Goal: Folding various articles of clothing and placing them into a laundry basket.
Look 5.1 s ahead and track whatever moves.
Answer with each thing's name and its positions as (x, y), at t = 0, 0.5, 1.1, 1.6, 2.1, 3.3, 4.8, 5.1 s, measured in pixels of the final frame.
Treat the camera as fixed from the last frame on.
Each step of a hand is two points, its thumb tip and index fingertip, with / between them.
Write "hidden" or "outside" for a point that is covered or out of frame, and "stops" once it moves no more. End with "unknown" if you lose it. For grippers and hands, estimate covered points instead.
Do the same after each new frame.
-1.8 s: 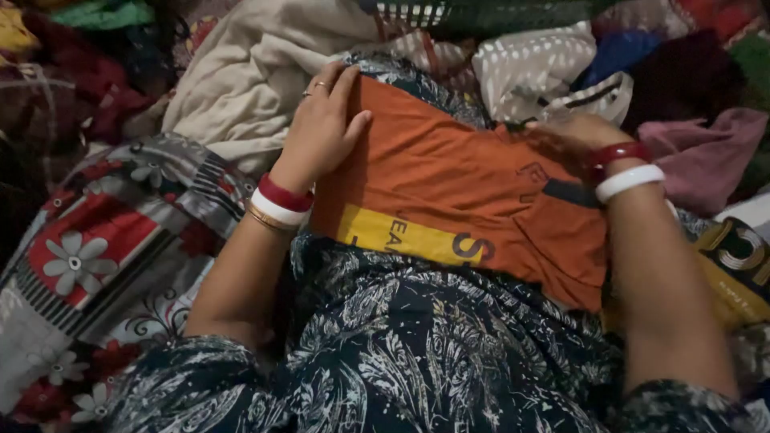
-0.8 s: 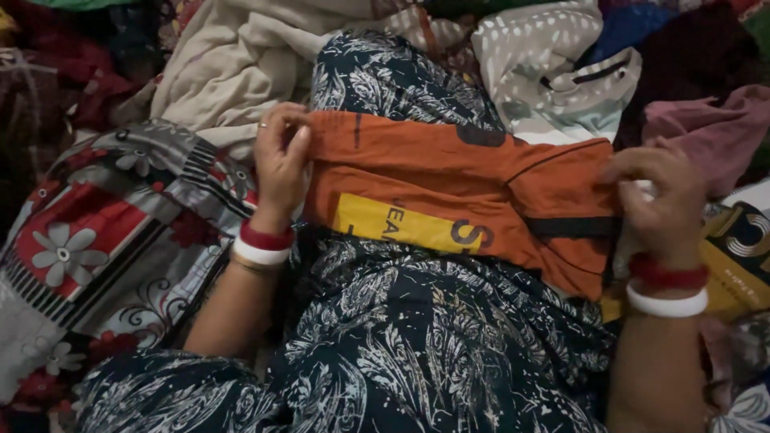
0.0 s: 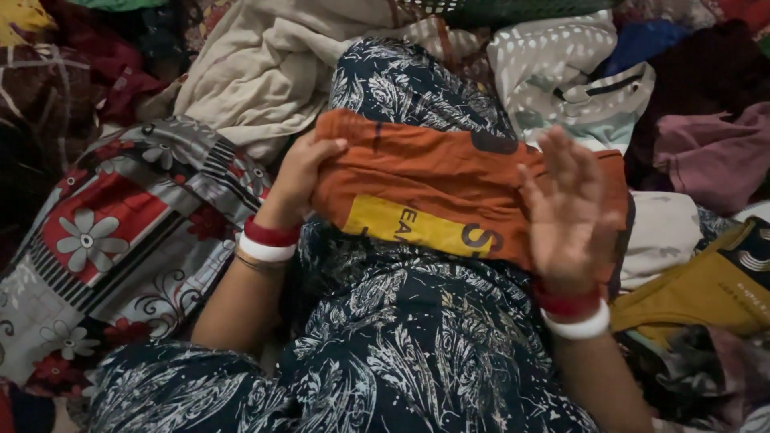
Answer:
orange printed T-shirt: (469, 195) (562, 200) (573, 210) (569, 213) (569, 213) (571, 220) outside outside
left hand: (342, 141)/(358, 125) (508, 171)/(520, 148) (505, 250)/(520, 178) (500, 143)/(497, 131) (481, 162)/(470, 137) (520, 208)/(548, 156) outside outside
right hand: (617, 214)/(576, 149) (601, 165)/(582, 114) outside/(759, 157) (452, 270)/(474, 203) (459, 272)/(494, 206) (678, 223)/(654, 171) outside outside

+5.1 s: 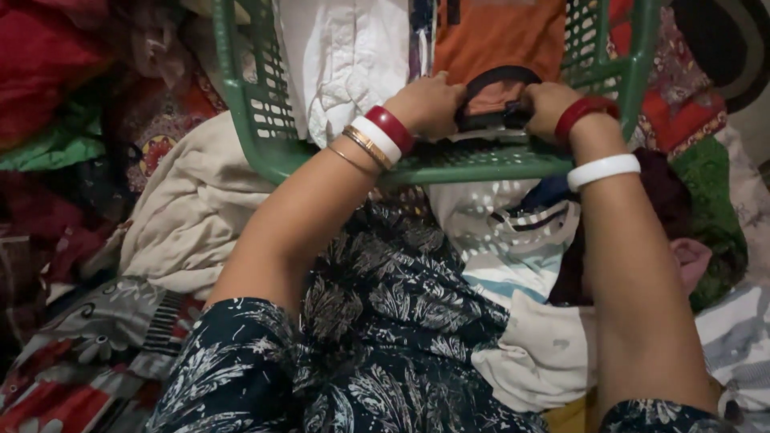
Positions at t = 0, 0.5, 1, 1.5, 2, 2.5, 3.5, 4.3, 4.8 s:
orange printed T-shirt: (498, 51) (491, 116) (491, 116) (491, 116) hidden hidden hidden hidden hidden
white and teal striped T-shirt: (517, 250) (517, 250) (533, 275) (536, 350) (543, 380) (558, 361) (440, 316) (434, 343) (429, 361)
left hand: (452, 123)/(459, 95) (410, 200)/(413, 177) (434, 287)/(438, 253) (464, 300)/(468, 256) (485, 409)/(500, 389) (525, 334)/(536, 318) (349, 288)/(360, 260) unknown
right hand: (530, 123)/(528, 102) (574, 226)/(579, 195) (590, 253)/(591, 235) (610, 369)/(636, 369) (609, 377)/(631, 373) (495, 416)/(507, 396) (464, 398)/(483, 372) unknown

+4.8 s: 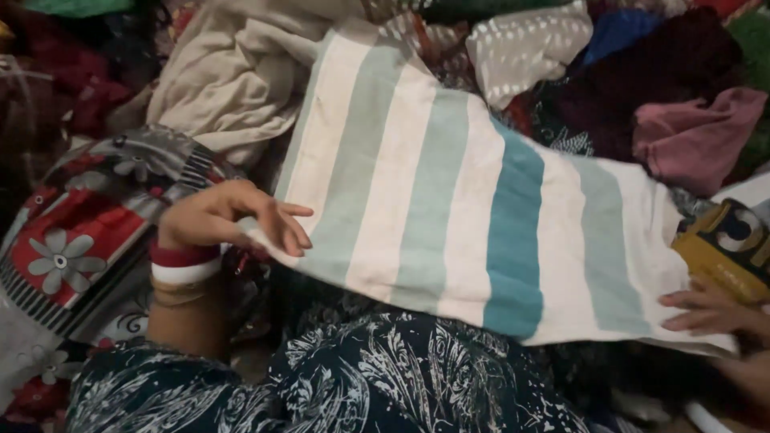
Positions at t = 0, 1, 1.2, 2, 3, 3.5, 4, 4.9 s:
white and teal striped T-shirt: (469, 216) (463, 193) (462, 190) (468, 199) (478, 194) (468, 192) (467, 190) (543, 203)
left hand: (250, 246)/(264, 246) (315, 190)/(324, 184) (316, 175)/(298, 148) (346, 61)/(333, 56) (316, 110)/(317, 104) (287, 109)/(302, 104) (298, 103)/(282, 102) (444, 157)/(442, 129)

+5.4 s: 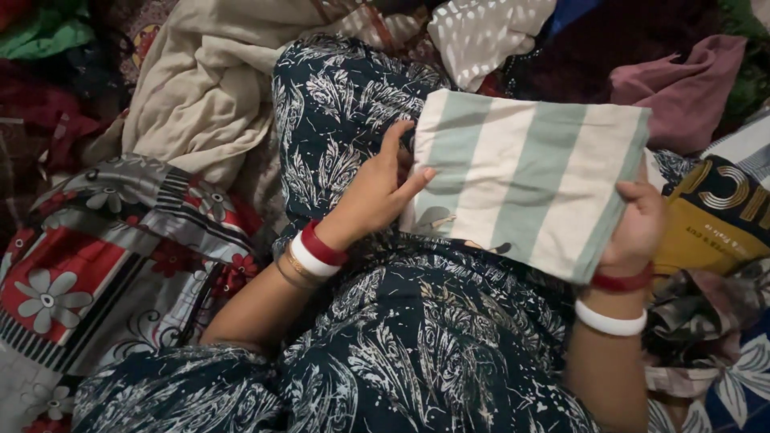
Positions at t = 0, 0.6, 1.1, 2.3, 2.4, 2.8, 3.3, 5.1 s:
white and teal striped T-shirt: (523, 180) (509, 177) (473, 124) (375, 161) (371, 159) (381, 157) (376, 153) outside
left hand: (429, 172)/(408, 123) (459, 140)/(469, 111) (617, 231)/(631, 109) (311, 191)/(302, 173) (300, 146)/(278, 135) (329, 44)/(317, 47) (389, 137)/(375, 81) unknown
right hand: (626, 182)/(621, 124) (540, 197)/(571, 138) (583, 142)/(517, 87) (462, 129)/(445, 136) (471, 119)/(469, 137) (461, 84)/(462, 104) (380, 164)/(397, 98) outside

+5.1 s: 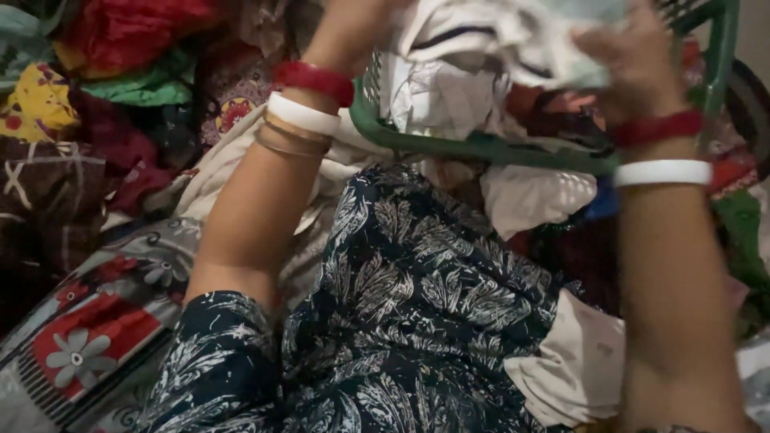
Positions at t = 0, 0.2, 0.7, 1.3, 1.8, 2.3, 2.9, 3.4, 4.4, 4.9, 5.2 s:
white and teal striped T-shirt: (505, 30) (444, 50) (466, 68) (461, 123) stops
small cream garment with grey motifs: (575, 361) (575, 361) (575, 361) (601, 365) (595, 311) (568, 335) (478, 334) (520, 324) (490, 270) (524, 95) (559, 79)
right hand: (582, 45)/(592, 16) (508, 98)/(515, 55) (641, 187)/(646, 144) (680, 379)/(693, 375) (697, 397)/(685, 354) (587, 338)/(598, 281) (474, 326)/(502, 249) (613, 370)/(595, 305) (544, 322)/(530, 284) (554, 158)/(591, 124) (599, 151)/(659, 99)

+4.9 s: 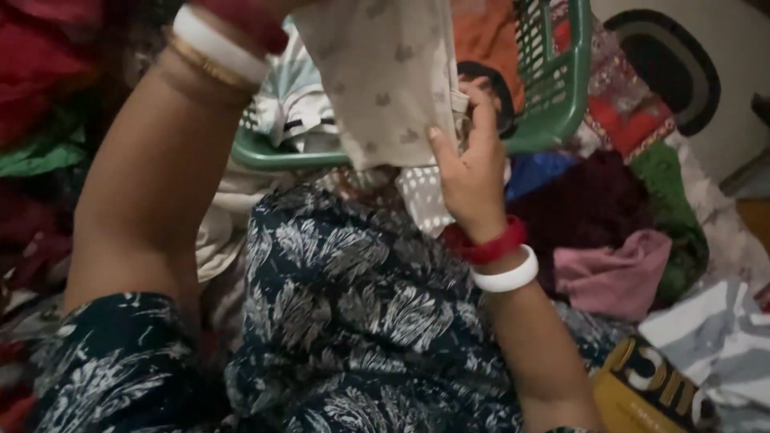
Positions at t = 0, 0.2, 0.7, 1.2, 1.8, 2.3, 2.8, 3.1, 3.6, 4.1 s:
small cream garment with grey motifs: (385, 78) (431, 61) (438, 66) (454, 46) (442, 99) (442, 99) (442, 99) (442, 99) (442, 99) hidden
pink shirt with blue print: (614, 274) (614, 274) (614, 274) (614, 274) (600, 258) (605, 316) (451, 288) (444, 302) (430, 302) (425, 289)
right hand: (434, 130)/(453, 93) (485, 117)/(521, 61) (446, 129)/(454, 119) (457, 157)/(475, 123) (609, 220)/(609, 214) (699, 223)/(696, 191) (622, 212)/(671, 183) (625, 163)/(623, 162) (583, 196)/(598, 181) (592, 263)/(600, 267)

